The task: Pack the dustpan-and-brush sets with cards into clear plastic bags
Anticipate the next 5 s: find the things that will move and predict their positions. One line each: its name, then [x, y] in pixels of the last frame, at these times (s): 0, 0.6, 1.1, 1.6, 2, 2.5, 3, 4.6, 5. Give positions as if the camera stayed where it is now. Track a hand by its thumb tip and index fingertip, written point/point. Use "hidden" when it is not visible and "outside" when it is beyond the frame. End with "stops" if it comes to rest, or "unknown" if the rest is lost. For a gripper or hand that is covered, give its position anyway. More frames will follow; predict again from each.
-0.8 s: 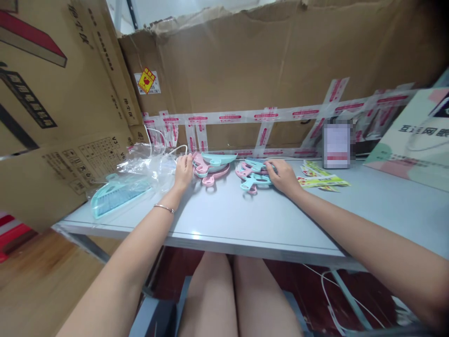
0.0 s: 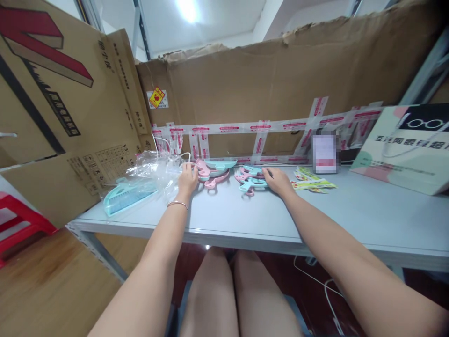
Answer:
teal dustpan: [220, 166] [225, 166] [222, 157] [216, 166] [234, 178] [245, 188] [239, 178] [239, 182] [238, 190]
teal brush with blue bristles: [255, 171] [255, 171] [258, 172] [268, 166] [271, 166] [279, 159] [277, 145] [238, 183] [238, 190]
left hand: [196, 167]/[197, 167] [218, 163]/[217, 167] [209, 157]/[208, 156] [194, 140]/[195, 132] [231, 152]/[234, 137] [235, 169]/[240, 164] [226, 165]/[233, 157] [237, 167]/[227, 170] [236, 165]/[232, 175]
right hand: [263, 170]/[261, 175] [264, 168]/[265, 174] [263, 167]/[262, 175] [279, 153]/[275, 164] [282, 145]/[284, 161] [299, 142]/[291, 155] [293, 139]/[293, 141] [242, 168]/[245, 167] [238, 175]/[235, 173]

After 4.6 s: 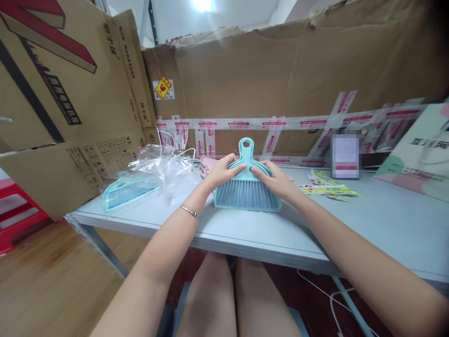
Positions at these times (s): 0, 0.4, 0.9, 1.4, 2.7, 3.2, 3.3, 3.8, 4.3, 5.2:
teal dustpan: [247, 183] [246, 192] [244, 191] [242, 191] [233, 171] [238, 174] [239, 173] [244, 167] [244, 168] [246, 176]
teal brush with blue bristles: [246, 183] [245, 191] [243, 189] [242, 189] [228, 165] [233, 166] [234, 165] [238, 161] [238, 163] [239, 170]
yellow-green label card: [328, 190] [328, 190] [328, 190] [316, 188] [221, 178] [237, 179] [239, 177] [245, 167] [253, 166] [245, 174]
clear plastic bag: [168, 169] [168, 169] [168, 169] [168, 169] [168, 169] [168, 169] [168, 169] [168, 169] [169, 168] [224, 152]
left hand: [247, 166]/[235, 168] [245, 164]/[240, 174] [239, 164]/[235, 174] [239, 165]/[235, 175] [215, 156]/[221, 159] [241, 168]/[235, 165] [242, 171]/[237, 164] [229, 159]/[220, 161] [188, 175]/[187, 179] [223, 170]/[229, 168]
right hand: [252, 167]/[255, 166] [247, 175]/[243, 173] [284, 161]/[290, 166] [322, 173]/[348, 175] [236, 163]/[244, 165] [250, 163]/[256, 164] [251, 162]/[260, 160] [248, 166]/[247, 163] [248, 166]/[250, 162] [245, 173]/[246, 168]

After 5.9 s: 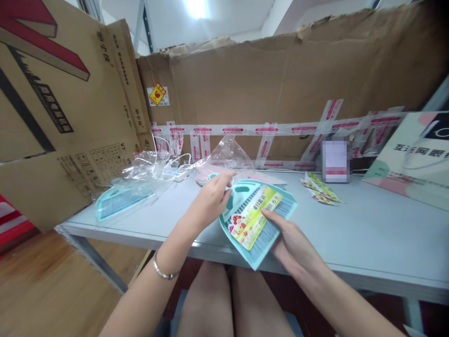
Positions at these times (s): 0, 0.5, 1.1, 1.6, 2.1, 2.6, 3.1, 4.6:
teal dustpan: [254, 218] [254, 218] [243, 220] [253, 213] [239, 209] [234, 172] [236, 187] [243, 194]
teal brush with blue bristles: [248, 208] [247, 207] [237, 209] [248, 203] [234, 201] [233, 167] [234, 179] [239, 186]
yellow-green label card: [254, 216] [251, 222] [243, 223] [253, 218] [237, 209] [232, 176] [233, 184] [238, 191]
clear plastic bag: [226, 162] [222, 154] [224, 175] [235, 185] [232, 189] [232, 159] [234, 173] [242, 186]
left hand: [227, 190]/[237, 176] [228, 190]/[229, 177] [215, 188]/[211, 183] [229, 211]/[220, 196] [219, 208]/[220, 203] [221, 175]/[222, 173] [222, 182]/[222, 180] [221, 195]/[216, 188]
right hand: [259, 207]/[258, 199] [256, 213]/[260, 205] [247, 211]/[252, 208] [256, 211]/[265, 211] [275, 205]/[272, 203] [246, 171]/[243, 167] [250, 176]/[251, 177] [270, 200]/[273, 211]

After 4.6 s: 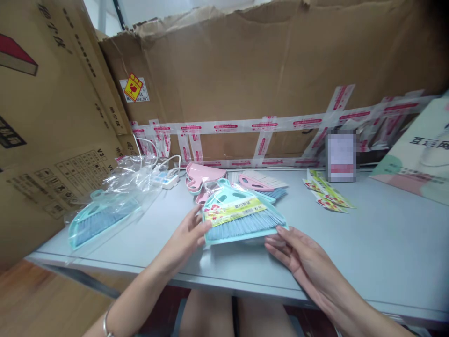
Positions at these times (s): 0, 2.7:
teal dustpan: [240, 214] [229, 250]
teal brush with blue bristles: [235, 204] [228, 237]
yellow-green label card: [234, 211] [226, 253]
clear plastic bag: [239, 212] [231, 259]
left hand: [213, 220]/[209, 203] [193, 297]/[213, 279]
right hand: [274, 227]/[277, 233] [284, 322]/[262, 304]

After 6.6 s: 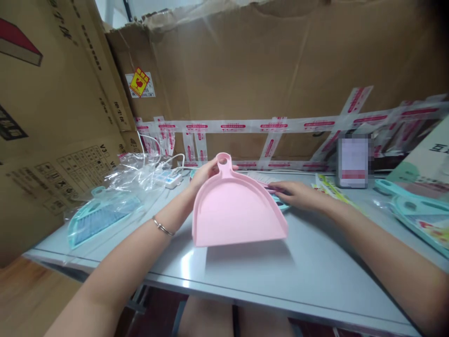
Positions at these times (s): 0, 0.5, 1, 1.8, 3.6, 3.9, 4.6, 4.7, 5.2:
pink dustpan: [237, 210] [236, 218] [234, 220] [241, 227] [252, 226] [253, 225] [239, 197] [241, 190] [240, 191]
pink brush with white bristles: hidden [272, 181] [245, 213] [240, 222] [253, 223] [251, 221] [237, 191] [233, 184] [233, 184]
yellow-green label card: [335, 193] [335, 193] [335, 193] [335, 193] [335, 193] [338, 200] [267, 175] [253, 184] [257, 183]
left hand: [221, 157]/[232, 164] [220, 172]/[229, 173] [223, 171]/[229, 175] [236, 179]/[234, 182] [247, 201]/[244, 202] [245, 199]/[243, 203] [226, 177]/[223, 185] [220, 175]/[218, 184] [219, 177]/[219, 184]

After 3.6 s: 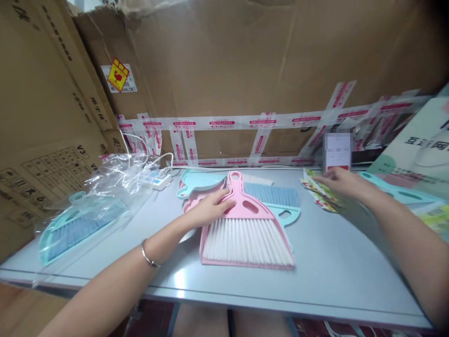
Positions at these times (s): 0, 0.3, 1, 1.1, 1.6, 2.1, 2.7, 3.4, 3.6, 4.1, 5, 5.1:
pink dustpan: [243, 227] [244, 227] [229, 197] [231, 190] [230, 191] [230, 189] [240, 191] [239, 195] [236, 199] [235, 208] stops
pink brush with white bristles: [245, 223] [243, 222] [228, 191] [224, 184] [224, 184] [223, 184] [231, 184] [231, 187] [227, 192] [227, 201] [229, 203] [228, 205]
yellow-green label card: [323, 195] [327, 197] [250, 180] [239, 188] [243, 187] [242, 189] [251, 187] [259, 197] [253, 199] [248, 206] [239, 213] [241, 216]
clear plastic bag: [119, 176] [119, 176] [119, 176] [119, 176] [119, 176] [119, 176] [119, 176] [113, 173] [158, 168] [192, 178] [207, 186] [207, 187]
left hand: [237, 202]/[235, 203] [236, 199]/[234, 204] [215, 177]/[214, 185] [209, 176]/[208, 185] [208, 177]/[209, 185] [207, 178]/[208, 182] [239, 194]/[219, 179] [130, 173]/[133, 171] [169, 168]/[172, 169] [203, 183]/[205, 187] [226, 192]/[226, 198] [225, 191]/[226, 197]
right hand: [306, 177]/[319, 179] [317, 193]/[341, 190] [252, 184]/[247, 174] [232, 214]/[226, 190] [241, 201]/[234, 199] [236, 202]/[239, 191] [250, 188]/[257, 183] [252, 195]/[252, 187] [250, 196]/[249, 190] [245, 203]/[243, 195] [241, 211]/[236, 191] [242, 213]/[236, 191]

